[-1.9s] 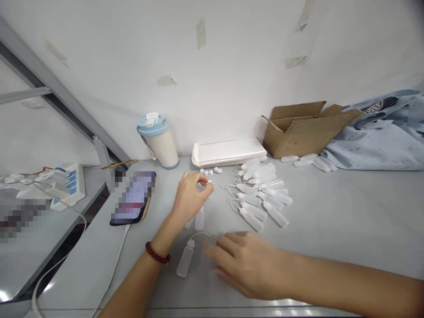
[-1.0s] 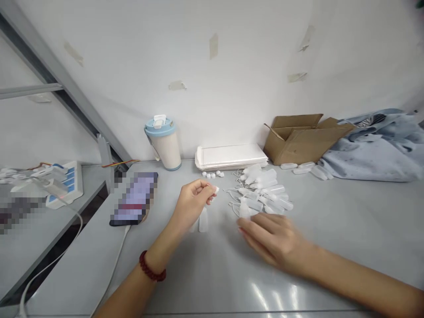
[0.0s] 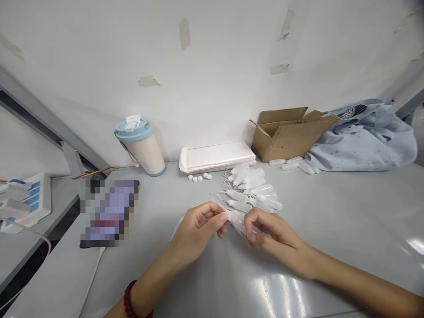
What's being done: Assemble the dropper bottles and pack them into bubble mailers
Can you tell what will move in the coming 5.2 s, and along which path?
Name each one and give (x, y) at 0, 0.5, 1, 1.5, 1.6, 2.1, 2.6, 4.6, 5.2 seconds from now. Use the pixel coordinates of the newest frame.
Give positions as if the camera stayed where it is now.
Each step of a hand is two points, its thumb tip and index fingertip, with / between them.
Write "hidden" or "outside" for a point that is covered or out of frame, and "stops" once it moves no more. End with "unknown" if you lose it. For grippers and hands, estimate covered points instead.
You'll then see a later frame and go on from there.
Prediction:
translucent dropper bottle: (238, 220) (241, 222) (244, 225) (242, 225) (243, 227) (243, 228) (242, 217) (235, 210) (235, 209)
small white nozzle cap: (227, 215) (228, 219) (232, 223) (230, 223) (231, 225) (233, 225) (227, 218) hidden hidden
left hand: (227, 213)/(227, 220) (231, 226)/(229, 220) (232, 221)/(236, 239) (229, 214)/(232, 239) (230, 216)/(229, 244) (233, 223)/(232, 244) (226, 216)/(230, 234) (226, 211)/(223, 233) (228, 211)/(224, 232)
right hand: (252, 236)/(251, 240) (245, 212)/(246, 222) (244, 212)/(248, 223) (243, 213)/(245, 223) (242, 214)/(246, 224) (242, 214)/(244, 225) (245, 221)/(239, 220) unknown

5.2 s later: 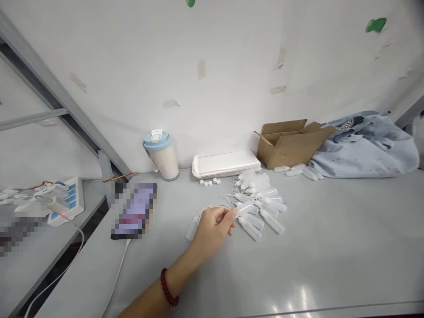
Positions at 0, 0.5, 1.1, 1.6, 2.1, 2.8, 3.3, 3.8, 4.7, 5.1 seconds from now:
translucent dropper bottle: (244, 208) (245, 215) (251, 224) (253, 223) (254, 192) hidden hidden hidden hidden hidden
translucent dropper bottle: hidden hidden (204, 224) (204, 224) (206, 225) (246, 212) (250, 218) stops
small white nozzle cap: (201, 182) (201, 182) (201, 182) (201, 182) (201, 182) (201, 182) hidden hidden (204, 191) (237, 212)
left hand: (237, 209)/(234, 228) (237, 210)/(234, 232) (244, 223)/(244, 241) (245, 228)/(246, 229) (206, 220)/(197, 234) (245, 222)/(246, 232) (205, 190)/(209, 186) (209, 190)/(205, 180) (208, 193)/(209, 192) (240, 214)/(237, 212)

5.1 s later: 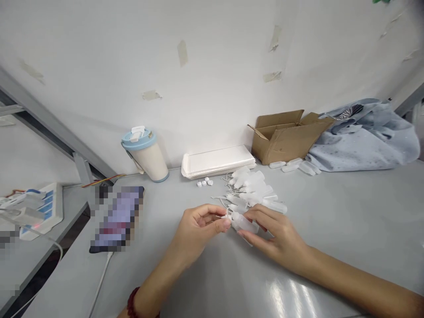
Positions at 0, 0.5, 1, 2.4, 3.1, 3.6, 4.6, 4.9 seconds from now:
translucent dropper bottle: (243, 223) (245, 225) (248, 228) (244, 232) (245, 234) (248, 239) hidden hidden
small white nozzle cap: (228, 217) (232, 222) (231, 222) (232, 230) (235, 234) (237, 238) hidden hidden
left hand: (231, 220)/(228, 217) (236, 224)/(232, 226) (237, 231)/(233, 223) (236, 235)/(240, 242) (238, 223)/(229, 254) (237, 242)/(243, 246) (187, 201)/(185, 201) (192, 227)/(190, 226)
right hand: (243, 230)/(243, 223) (249, 228)/(243, 222) (241, 234)/(252, 247) (244, 224)/(251, 245) (251, 245)/(239, 229) (247, 224)/(262, 252) (254, 209)/(244, 199) (251, 213)/(241, 205)

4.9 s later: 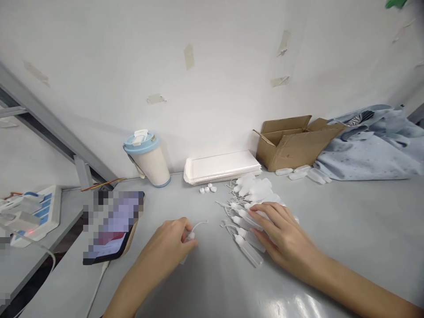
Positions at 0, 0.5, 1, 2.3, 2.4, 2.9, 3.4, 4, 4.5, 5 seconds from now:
translucent dropper bottle: (187, 248) (240, 244) (259, 248) (259, 243) (260, 245) (259, 245) (264, 243) (262, 235) (265, 232) (259, 226)
small white nozzle cap: (202, 190) (202, 190) (202, 190) (245, 233) (246, 236) (244, 237) (247, 234) (248, 233) (251, 235) (245, 230)
left hand: (194, 238)/(192, 237) (243, 249)/(243, 242) (206, 201)/(204, 197) (246, 232)/(245, 242) (248, 233)/(247, 243) (248, 236)/(252, 234) (251, 238)/(250, 252) (251, 238)/(249, 240) (250, 229)/(245, 257) (247, 234)/(249, 233)
right hand: (259, 225)/(247, 216) (251, 260)/(242, 229) (260, 257)/(248, 244) (258, 253)/(246, 234) (258, 255)/(248, 238) (257, 247)/(258, 241) (260, 230)/(259, 231) (261, 220)/(274, 246) (272, 230)/(263, 229) (264, 225)/(260, 231)

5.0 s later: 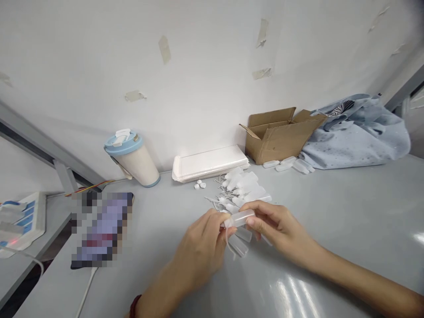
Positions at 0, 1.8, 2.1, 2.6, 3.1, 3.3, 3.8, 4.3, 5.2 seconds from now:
translucent dropper bottle: (240, 219) (211, 212) stops
open brown cardboard box: (279, 137) (278, 137) (282, 131) (274, 148) (265, 171) (264, 172) (260, 173) (259, 174) (283, 125)
left hand: (230, 227)/(232, 226) (198, 221)/(207, 218) (202, 212)/(205, 203) (210, 205)/(202, 184) (217, 212)/(213, 207) (219, 212)/(215, 211) (219, 210)/(211, 228) (219, 210)/(204, 235) (205, 203)/(205, 210)
right hand: (245, 218)/(243, 223) (281, 112)/(287, 132) (292, 135)/(283, 138) (278, 167)/(270, 168) (274, 196)/(260, 192) (273, 199)/(259, 193) (270, 200)/(258, 195) (271, 199)/(258, 196) (281, 130)/(286, 137)

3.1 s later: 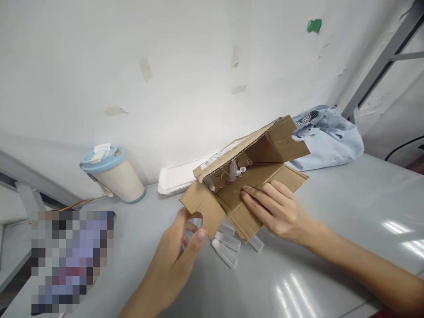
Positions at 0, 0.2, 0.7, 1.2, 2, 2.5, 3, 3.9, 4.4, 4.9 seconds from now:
open brown cardboard box: (245, 178) (244, 180) (241, 181) (240, 182) (261, 134) (254, 148) stops
bunch of small white caps: (186, 196) (186, 196) (186, 196) (186, 196) (186, 196) (186, 196) (186, 196) (189, 199) (190, 160) hidden
left hand: (202, 224)/(200, 218) (205, 224)/(202, 222) (204, 222)/(198, 241) (204, 221)/(190, 250) (189, 216)/(190, 223) (179, 209)/(181, 211) (190, 201)/(186, 190) (192, 201)/(188, 196) (193, 155)/(193, 166) (261, 124)/(255, 124)
right hand: (255, 202)/(243, 199) (254, 205)/(243, 200) (252, 206)/(241, 202) (253, 205)/(241, 203) (260, 139)/(264, 145) (261, 147)/(251, 144) (269, 161)/(263, 162) (264, 166)/(265, 164) (251, 176)/(257, 169) (254, 177)/(258, 170)

